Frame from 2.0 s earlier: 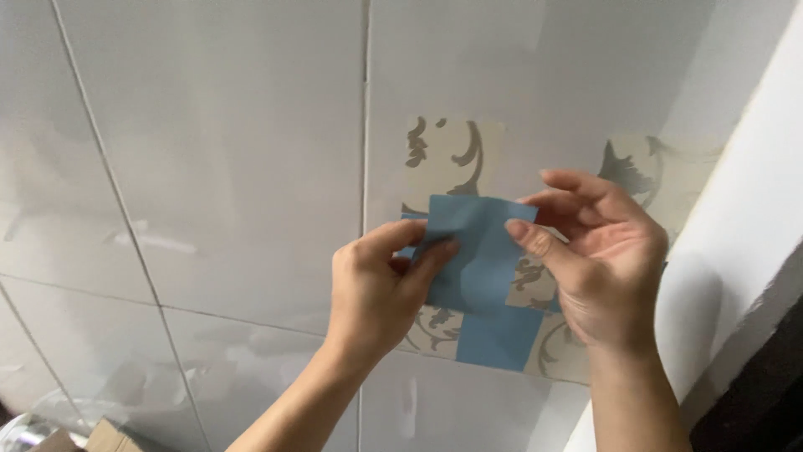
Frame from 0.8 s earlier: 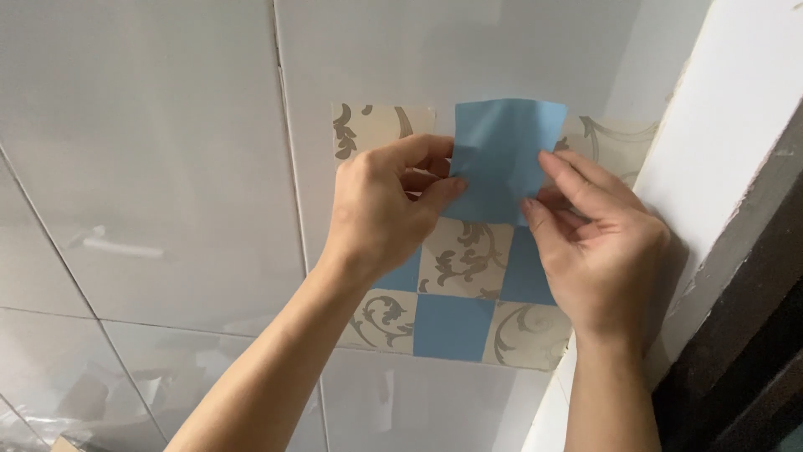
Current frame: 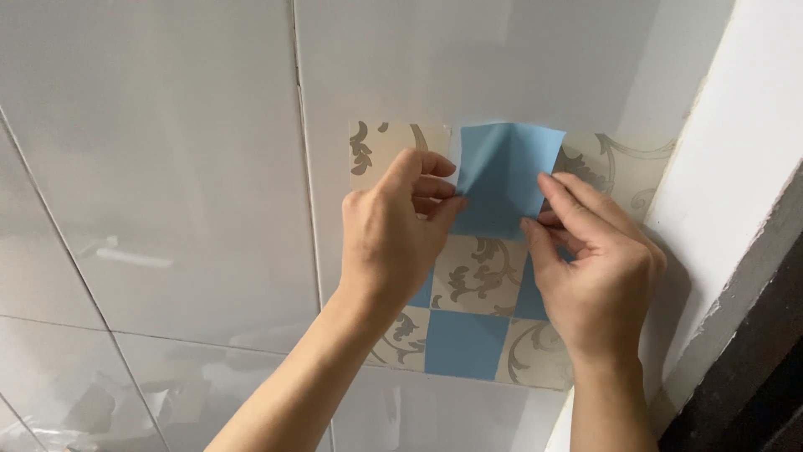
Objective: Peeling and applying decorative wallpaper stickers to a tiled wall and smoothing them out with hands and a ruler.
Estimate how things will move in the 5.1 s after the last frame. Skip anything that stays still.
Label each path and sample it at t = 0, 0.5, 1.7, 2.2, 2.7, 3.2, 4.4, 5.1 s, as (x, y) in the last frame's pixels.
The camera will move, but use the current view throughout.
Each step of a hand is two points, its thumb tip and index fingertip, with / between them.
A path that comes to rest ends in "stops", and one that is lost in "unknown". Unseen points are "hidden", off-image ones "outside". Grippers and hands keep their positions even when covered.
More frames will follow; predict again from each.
left hand: (460, 203)/(447, 181) (462, 206)/(441, 176) (440, 168)/(438, 163) (455, 182)/(454, 169) (461, 185)/(451, 172) (460, 184)/(450, 177) (453, 182)/(451, 173) (443, 173)/(433, 156)
right hand: (536, 215)/(544, 180) (531, 216)/(541, 180) (514, 194)/(537, 176) (526, 202)/(549, 183) (529, 204)/(551, 175) (536, 202)/(554, 171) (534, 202)/(545, 188) (528, 216)/(562, 184)

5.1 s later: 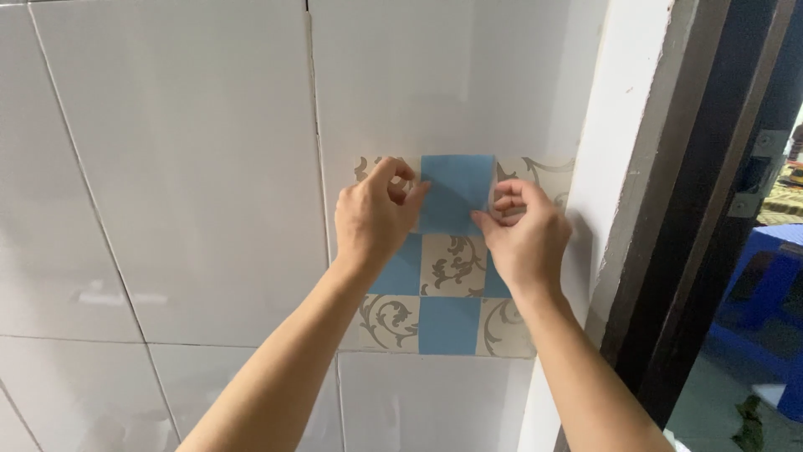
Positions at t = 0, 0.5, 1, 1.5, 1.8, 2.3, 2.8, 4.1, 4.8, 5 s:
blue square sticker: (455, 193) (452, 195) (453, 197) (486, 194) (484, 200) (461, 194) (456, 192) stops
left hand: (418, 188)/(410, 177) (422, 186)/(420, 158) (439, 182)/(437, 158) (475, 171)/(473, 171) (472, 174)/(479, 173) (453, 166)/(458, 165) (446, 177)/(445, 160) (443, 174)/(437, 141) (422, 228)/(410, 204) (421, 225)/(409, 204)
right hand: (479, 214)/(498, 190) (479, 175)/(486, 159) (466, 177)/(482, 168) (502, 188)/(534, 188) (490, 221)/(520, 190) (476, 218)/(487, 216) (475, 215)/(479, 212) (474, 216)/(477, 207) stops

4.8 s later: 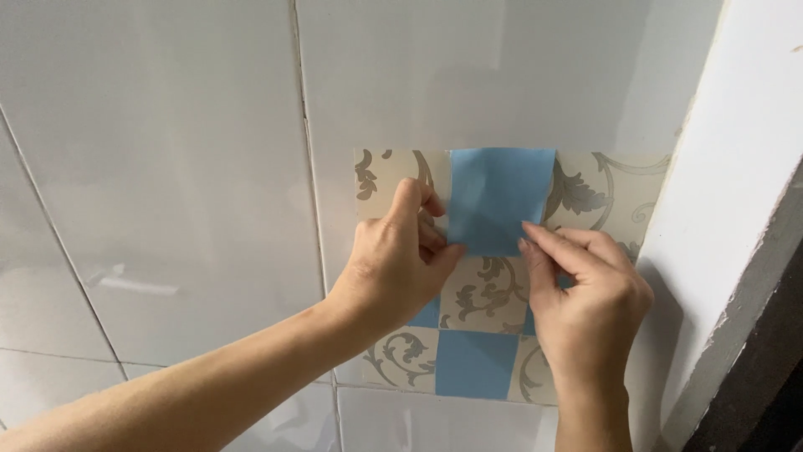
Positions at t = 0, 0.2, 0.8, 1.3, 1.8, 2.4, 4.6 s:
left hand: (453, 253)/(437, 219) (451, 249)/(435, 218) (456, 325)/(491, 236) (479, 282)/(457, 160) (380, 335)/(372, 232) (437, 328)/(465, 253) outside/(338, 425)
right hand: (532, 238)/(531, 224) (530, 238)/(531, 222) (502, 233)/(494, 197) (492, 240)/(487, 180) (410, 295)/(454, 216) (484, 277)/(483, 239) (459, 325)/(457, 263)

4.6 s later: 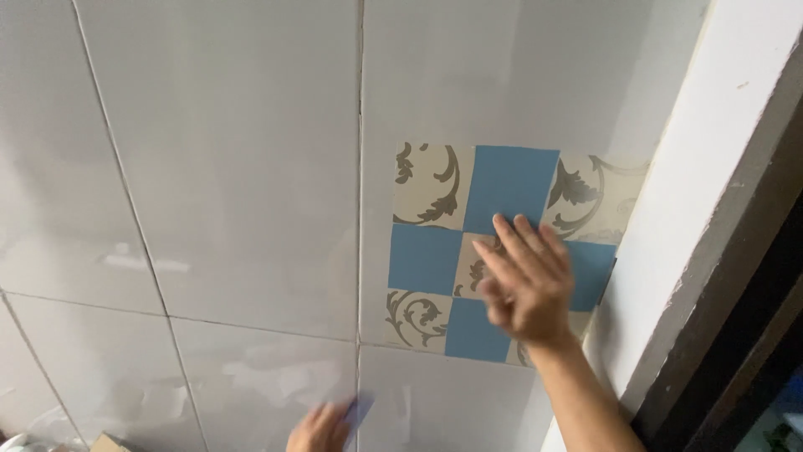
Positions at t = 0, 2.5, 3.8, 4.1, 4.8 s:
left hand: (359, 397)/(367, 375) (324, 404)/(329, 404) (479, 175)/(473, 155) (479, 171)/(473, 154) (410, 151)/(420, 192)
right hand: (484, 285)/(483, 239) (541, 188)/(557, 153) (533, 173)/(546, 161) (530, 174)/(546, 156) (537, 162)/(545, 166)

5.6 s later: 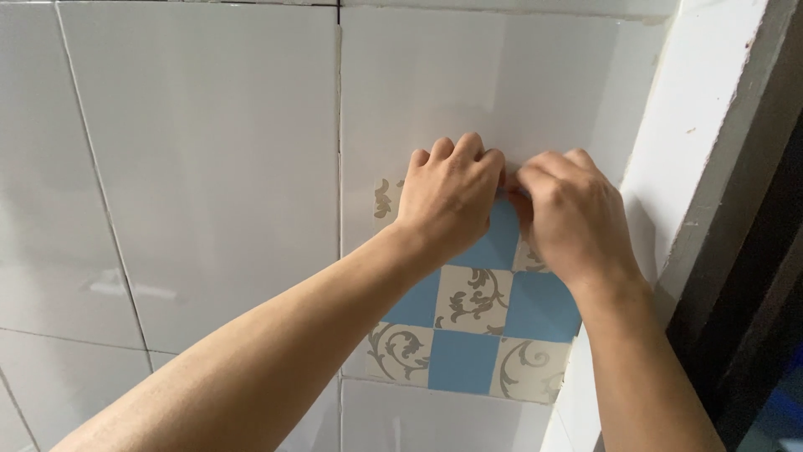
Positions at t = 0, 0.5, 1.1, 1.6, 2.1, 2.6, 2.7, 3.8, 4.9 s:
blue square sticker: (494, 230) (487, 238) (499, 265) (523, 188) (519, 231) (500, 228) (502, 228) (494, 228) (491, 228)
left hand: (479, 193)/(487, 181) (475, 208)/(484, 191) (488, 224)/(483, 246) (473, 180)/(477, 180) (482, 222)/(465, 176) (490, 212)/(496, 201) (490, 212)/(496, 201) (486, 217)/(488, 201) (482, 217)/(482, 202)
right hand: (520, 198)/(521, 193) (513, 212)/(515, 208) (552, 248)/(578, 209) (508, 275)/(534, 230) (540, 254)/(541, 233) (518, 246)/(541, 206) (518, 248)/(533, 217) (537, 244)/(541, 237) (520, 242)/(529, 244)

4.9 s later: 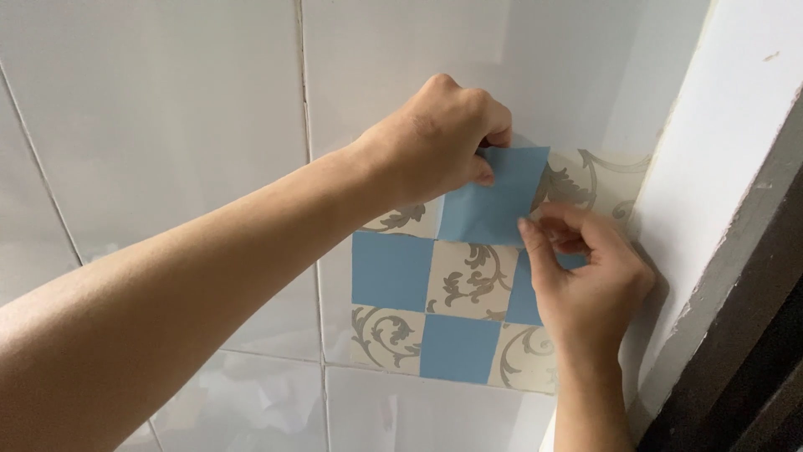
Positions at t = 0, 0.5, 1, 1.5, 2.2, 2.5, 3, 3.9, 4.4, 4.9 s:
left hand: (483, 181)/(484, 161) (485, 182)/(486, 160) (479, 175)/(487, 163) (493, 171)/(485, 101) (466, 204)/(467, 169) (459, 194)/(466, 150) (462, 199)/(455, 143) (464, 177)/(452, 142) (475, 185)/(458, 155) (477, 188)/(452, 138)
right hand: (532, 212)/(543, 214) (519, 222)/(537, 219) (519, 223)/(536, 219) (520, 223)/(527, 223) (519, 223)/(526, 227) (519, 222)/(528, 227) (519, 226)/(526, 229) (515, 221)/(525, 222) (521, 221)/(531, 222) (532, 226)/(549, 209)

